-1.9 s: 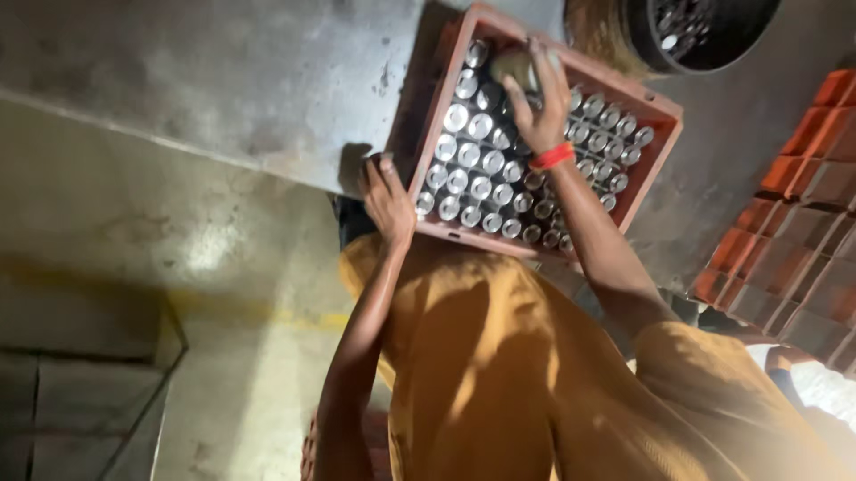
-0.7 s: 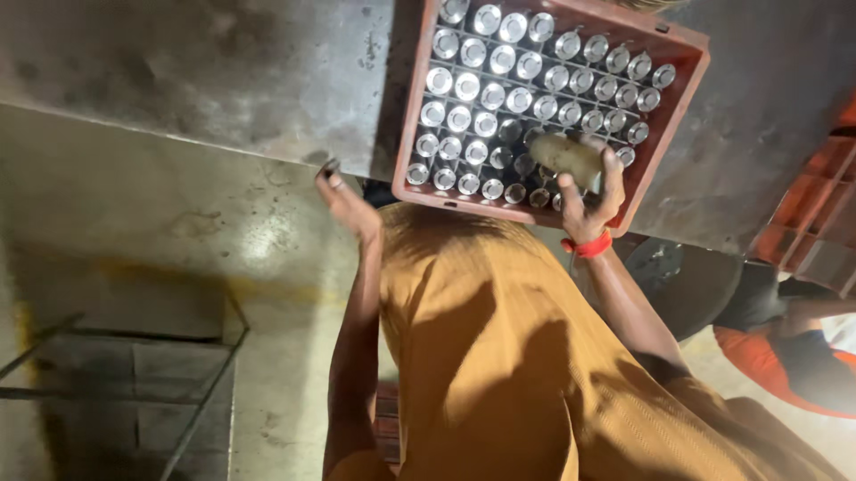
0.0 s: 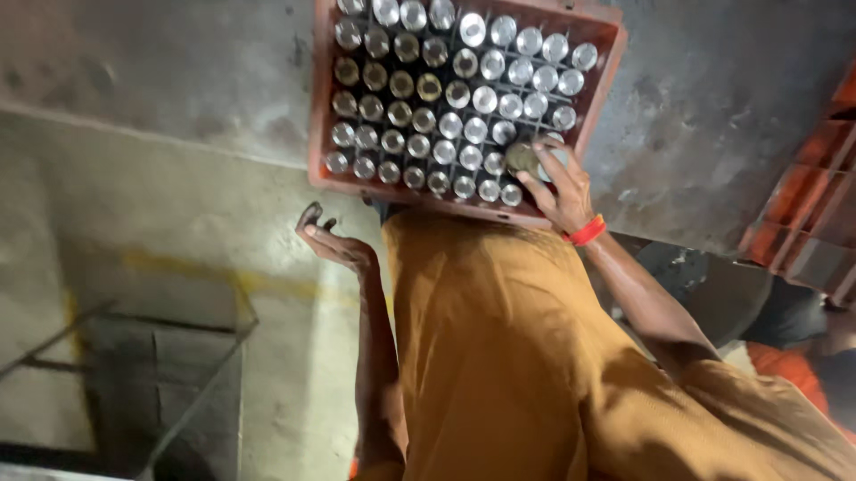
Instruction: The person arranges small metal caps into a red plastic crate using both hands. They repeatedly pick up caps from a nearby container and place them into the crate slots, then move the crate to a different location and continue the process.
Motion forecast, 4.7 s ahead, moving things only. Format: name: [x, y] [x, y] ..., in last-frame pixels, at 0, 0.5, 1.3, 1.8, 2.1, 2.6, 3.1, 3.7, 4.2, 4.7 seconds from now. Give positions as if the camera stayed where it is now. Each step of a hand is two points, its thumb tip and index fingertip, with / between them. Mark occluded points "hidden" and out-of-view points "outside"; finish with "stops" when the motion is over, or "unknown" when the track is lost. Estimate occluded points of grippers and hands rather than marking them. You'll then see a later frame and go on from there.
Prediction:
red plastic crate of metal cylinders: [461, 100] [461, 100] [461, 100] [451, 97] [423, 98] [428, 88] [452, 96] [608, 168] [695, 173] [698, 177]
pale cylindrical tapping tool: [532, 159] [543, 180] [418, 112] [417, 79] outside outside stops
left hand: [307, 227]/[315, 208] [367, 287]/[371, 269] [286, 209]/[288, 193] [327, 60]/[322, 70] [322, 55]/[316, 77] [282, 59]/[274, 82] [281, 64]/[271, 76] [456, 168]/[429, 157] [571, 153]/[563, 150] [593, 184]/[546, 148]
right hand: [521, 176]/[537, 144] [531, 197]/[532, 171] [403, 138]/[403, 104] [406, 95]/[411, 57] outside [527, 75]/[563, 50] [504, 136]/[518, 143] [704, 194]/[717, 183] [721, 258]/[734, 240] [700, 265]/[733, 244]

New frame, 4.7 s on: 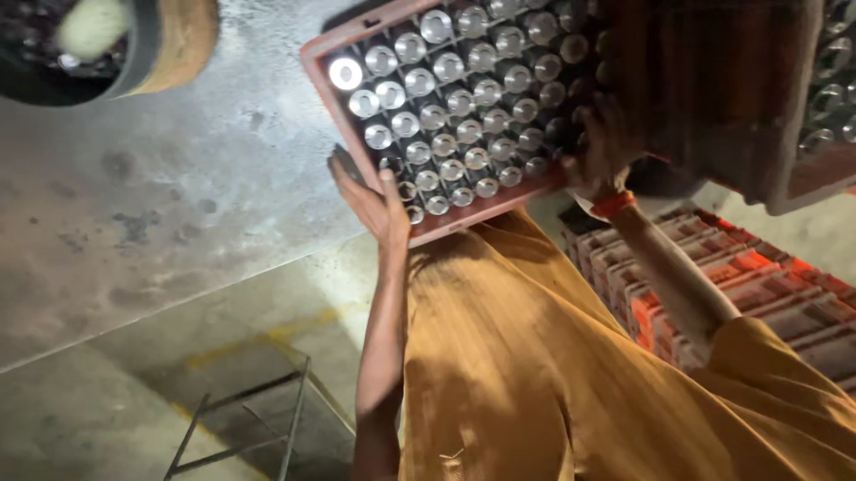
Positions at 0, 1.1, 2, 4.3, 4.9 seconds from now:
red plastic crate of metal cylinders: [468, 107] [441, 132] stops
left hand: [390, 168]/[336, 155] [244, 363]/[244, 361] [230, 434]/[246, 433] outside outside
right hand: [568, 156]/[592, 112] [267, 319]/[252, 296] outside unknown

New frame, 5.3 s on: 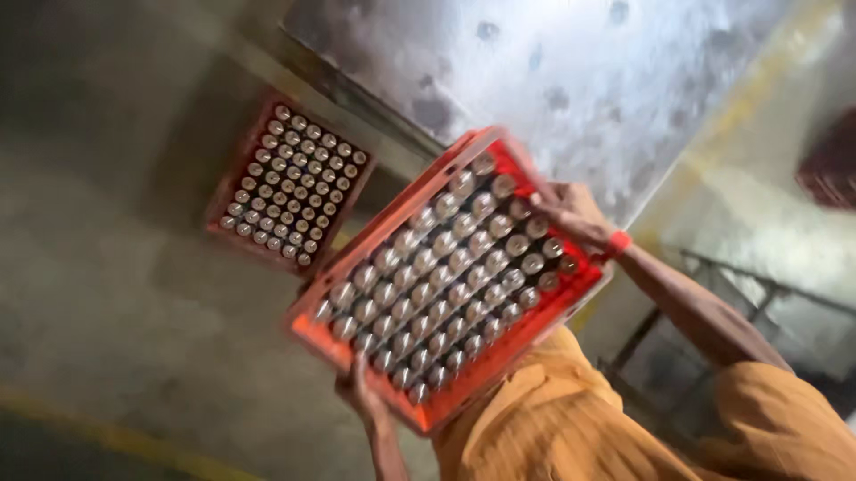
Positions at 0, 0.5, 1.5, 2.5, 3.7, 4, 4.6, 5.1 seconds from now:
red plastic crate of metal cylinders: [448, 278] [632, 99] outside outside outside outside stops
left hand: [359, 354]/[357, 351] [499, 213]/[493, 227] outside outside outside outside outside outside
right hand: [532, 199]/[535, 193] [690, 29]/[686, 35] outside outside unknown

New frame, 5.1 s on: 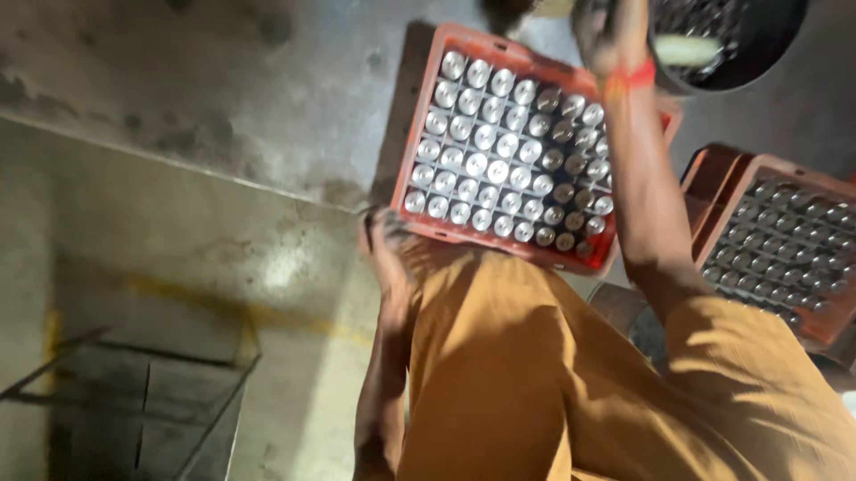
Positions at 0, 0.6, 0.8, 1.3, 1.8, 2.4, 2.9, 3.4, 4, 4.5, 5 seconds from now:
handful of small black caps: [602, 19] [456, 220] [445, 216] [428, 210] [376, 218] [380, 211] [423, 204] [397, 201] [419, 189] [403, 196] [414, 195]
left hand: [379, 214]/[385, 206] [436, 204]/[457, 191] [433, 195]/[455, 188] [405, 195]/[423, 188] [358, 205]/[370, 194] [365, 194]/[381, 183] [423, 186]/[437, 177] [386, 181]/[402, 175] [420, 176]/[423, 171] [390, 169]/[409, 168] [409, 169]/[420, 177]
right hand: outside/[569, 20] [428, 221]/[432, 216] [431, 213]/[434, 210] [438, 186]/[435, 183] [424, 205]/[424, 198] [430, 180]/[432, 172] [434, 194]/[428, 185] [448, 163]/[446, 152] [440, 174]/[435, 167] [449, 147]/[445, 124] [457, 146]/[453, 140]

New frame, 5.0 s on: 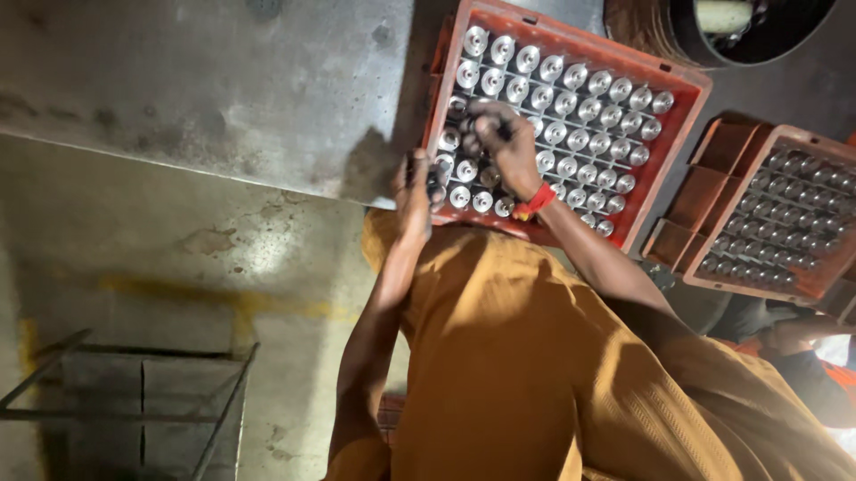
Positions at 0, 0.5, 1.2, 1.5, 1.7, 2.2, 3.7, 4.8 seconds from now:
handful of small black caps: [425, 176] [404, 179] [411, 172] [413, 177] [436, 181] [404, 219] [423, 204] [424, 185]
left hand: [420, 149]/[429, 156] [395, 151]/[405, 150] [399, 150]/[410, 151] [400, 148]/[414, 137] [433, 159]/[438, 137] [392, 200]/[407, 193] [417, 177]/[429, 182] [420, 157]/[431, 164]
right hand: [472, 123]/[467, 116] [465, 80]/[465, 70] [479, 53]/[477, 41] [476, 54]/[483, 35] [462, 144]/[455, 134] [468, 210]/[460, 199] [474, 162]/[476, 150] [495, 126]/[483, 109]

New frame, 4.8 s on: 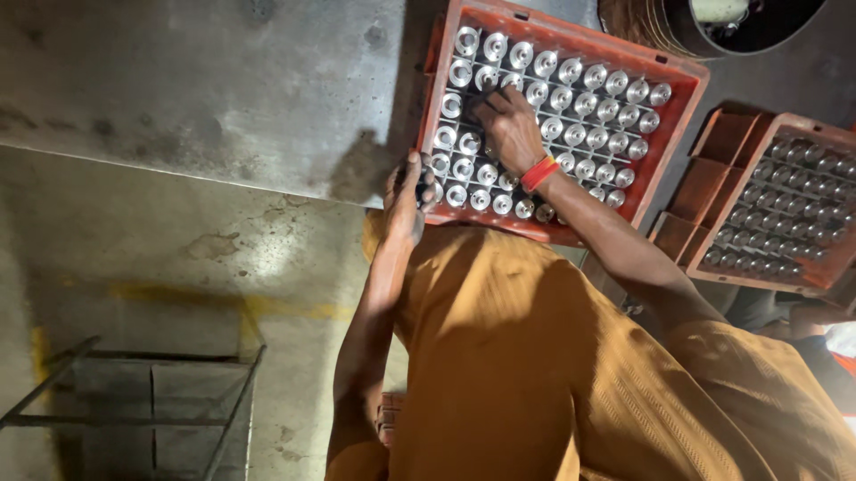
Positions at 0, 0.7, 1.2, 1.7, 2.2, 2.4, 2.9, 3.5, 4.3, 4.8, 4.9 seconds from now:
handful of small black caps: [420, 184] [431, 178] [449, 182] [421, 190] [450, 192] [449, 214] [432, 216] [441, 224] [467, 232] [468, 224] [476, 230]
left hand: [415, 156]/[426, 162] [423, 154]/[433, 148] [452, 166]/[455, 148] [412, 168]/[428, 170] [454, 182]/[447, 152] [449, 191]/[453, 177] [437, 194]/[448, 184] [435, 198]/[447, 205] [471, 203]/[478, 202] [478, 209]/[482, 204] [493, 220]/[491, 206]
right hand: [491, 121]/[478, 105] [501, 91]/[492, 80] [472, 151]/[465, 137] [505, 56]/[491, 40] [473, 159]/[463, 160] [481, 192]/[475, 186] [479, 212]/[471, 198] [498, 219]/[495, 209] [518, 217]/[520, 203] [507, 225]/[516, 203] [512, 232]/[518, 203]

